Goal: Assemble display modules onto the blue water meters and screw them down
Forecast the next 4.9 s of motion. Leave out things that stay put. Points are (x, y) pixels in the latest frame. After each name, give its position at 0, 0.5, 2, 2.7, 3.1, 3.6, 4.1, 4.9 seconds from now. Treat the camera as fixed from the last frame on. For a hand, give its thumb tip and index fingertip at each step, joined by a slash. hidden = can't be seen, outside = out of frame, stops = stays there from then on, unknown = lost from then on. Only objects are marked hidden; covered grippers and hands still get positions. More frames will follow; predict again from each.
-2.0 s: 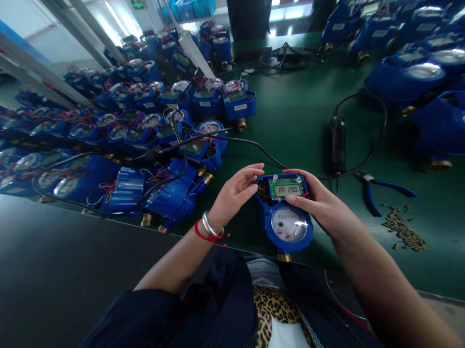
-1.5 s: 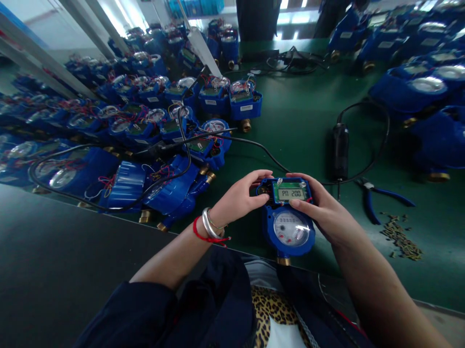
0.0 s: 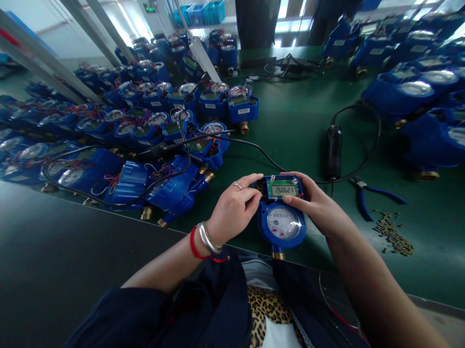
left hand: (260, 197)/(265, 199) (259, 201)/(270, 189) (255, 201)/(270, 192) (257, 202)/(268, 193) (254, 198)/(268, 192) (249, 198)/(267, 193) (249, 198)/(267, 193) (266, 187)/(268, 179)

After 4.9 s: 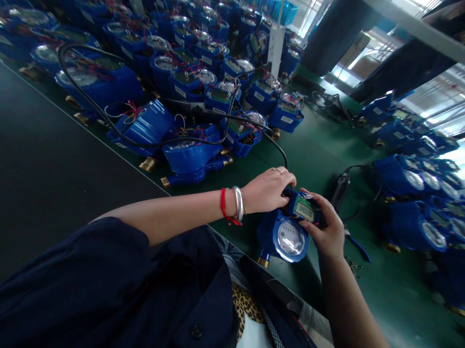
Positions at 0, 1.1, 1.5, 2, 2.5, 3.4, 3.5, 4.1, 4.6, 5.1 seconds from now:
left hand: (288, 198)/(293, 191) (289, 190)/(293, 192) (282, 196)/(287, 197) (280, 196)/(288, 207) (288, 201)/(285, 201) (291, 205)/(295, 201) (291, 205)/(294, 201) (287, 210)/(294, 201) (283, 211)/(297, 191) (286, 214)/(316, 192)

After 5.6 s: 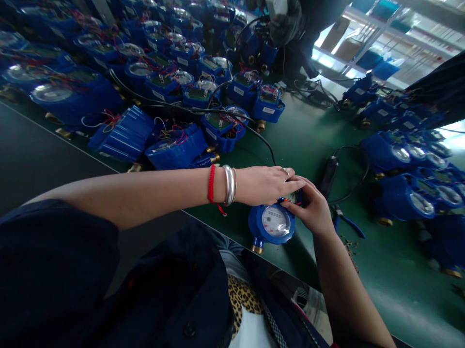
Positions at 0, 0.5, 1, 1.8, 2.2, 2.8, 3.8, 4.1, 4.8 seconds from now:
blue water meter: (274, 217) (274, 215) (278, 215) (282, 213) (283, 214) (288, 215) (286, 214) (283, 214) (280, 214)
left hand: (277, 199)/(304, 184) (275, 203)/(283, 203) (273, 201)/(285, 202) (271, 199)/(286, 200) (270, 197)/(283, 198) (270, 196)/(279, 198) (273, 199)/(283, 198) (273, 199)/(281, 198) (273, 199)/(285, 200)
right hand: (280, 204)/(288, 179) (279, 205)/(286, 179) (282, 205)/(288, 180) (307, 198)/(300, 178) (314, 195)/(302, 177) (311, 199)/(313, 179) (293, 201)/(310, 175) (289, 197)/(295, 172) (292, 197)/(295, 173)

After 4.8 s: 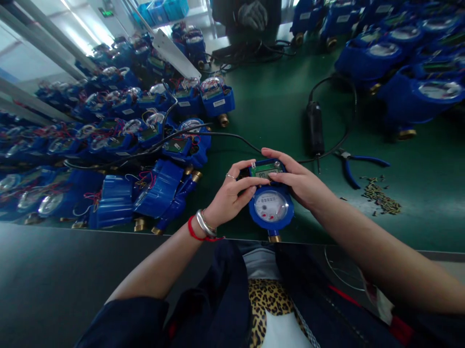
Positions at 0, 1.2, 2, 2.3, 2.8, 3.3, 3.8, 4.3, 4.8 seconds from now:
black electric screwdriver: (315, 129) (313, 126) (421, 120) outside outside outside hidden hidden outside
left hand: (255, 189)/(267, 183) (254, 188)/(274, 181) (255, 184)/(270, 179) (257, 184)/(273, 180) (256, 184)/(270, 179) (249, 184)/(264, 178) (255, 185)/(271, 181) (268, 196)/(272, 184) (267, 190)/(271, 184)
right hand: (271, 177)/(263, 151) (312, 132)/(330, 113) (435, 106)/(427, 90) outside outside outside unknown

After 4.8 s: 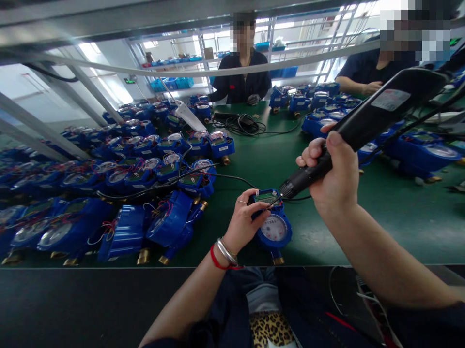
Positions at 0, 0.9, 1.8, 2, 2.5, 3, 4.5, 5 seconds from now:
black electric screwdriver: (357, 130) (358, 123) (358, 139) (354, 138) (352, 137) (357, 142) (350, 136) (327, 122)
right hand: (329, 134)/(326, 132) (316, 143)/(312, 136) (320, 156)/(320, 145) (317, 156)/(319, 144) (323, 151)/(324, 141) (352, 134)/(344, 131) (315, 154)/(317, 144) (288, 159)/(289, 152)

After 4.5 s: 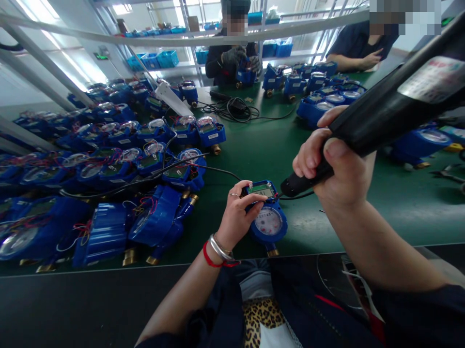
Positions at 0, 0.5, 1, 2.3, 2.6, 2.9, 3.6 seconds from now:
black electric screwdriver: (372, 116) (342, 97) (422, 83) (411, 144) (395, 146) (414, 143) (425, 144)
left hand: (261, 204)/(266, 199) (261, 203)/(267, 199) (260, 203)/(266, 199) (261, 206)/(263, 191) (257, 211)/(259, 194) (255, 212)/(255, 197) (252, 212)/(253, 197)
right hand: (323, 141)/(324, 127) (288, 148)/(288, 139) (398, 109)/(368, 82) (377, 150)/(388, 140) (369, 148)/(378, 139) (391, 142)/(394, 135) (393, 146)/(404, 137)

